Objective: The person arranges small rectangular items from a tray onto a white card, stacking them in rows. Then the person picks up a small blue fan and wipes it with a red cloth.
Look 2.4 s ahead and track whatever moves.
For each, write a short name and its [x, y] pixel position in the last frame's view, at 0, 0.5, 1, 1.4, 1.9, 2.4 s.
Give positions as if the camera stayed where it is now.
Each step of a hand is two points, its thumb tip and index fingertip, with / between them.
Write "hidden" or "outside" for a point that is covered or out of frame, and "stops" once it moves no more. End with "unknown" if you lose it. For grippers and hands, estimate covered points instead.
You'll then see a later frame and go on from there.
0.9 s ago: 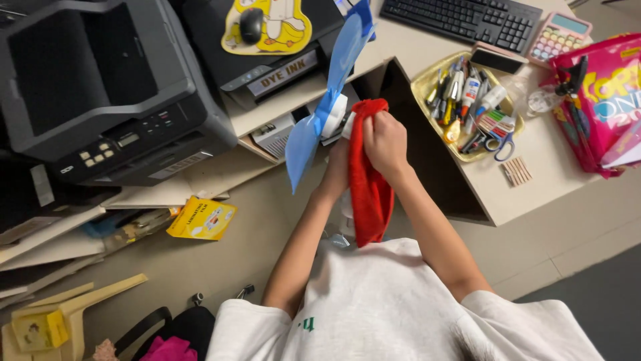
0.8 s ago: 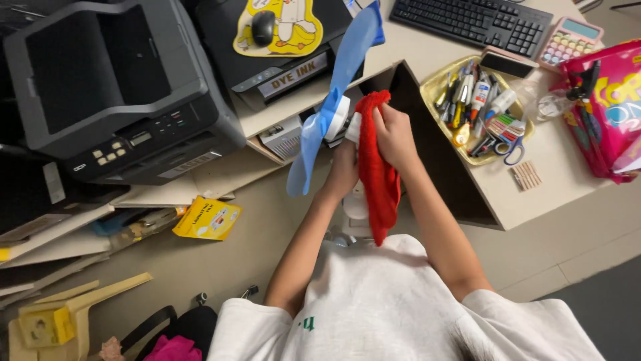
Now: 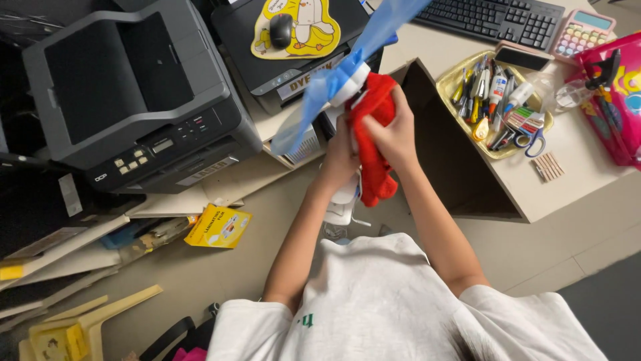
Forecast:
small white fan with blue blades: [349, 92] [351, 111] [331, 101] [316, 128] [314, 132] [325, 134]
red cloth: [374, 140] [383, 158] [368, 172] [378, 171] [371, 159] [354, 185]
left hand: [372, 146]/[353, 110] [372, 162]/[358, 120] [315, 141]/[341, 116] [318, 141]/[333, 126] [315, 152]/[337, 142] [322, 155]/[347, 129]
right hand: [371, 107]/[380, 87] [391, 113]/[390, 101] [344, 156]/[354, 129] [336, 163]/[338, 137] [369, 172]/[360, 160] [333, 172]/[341, 137]

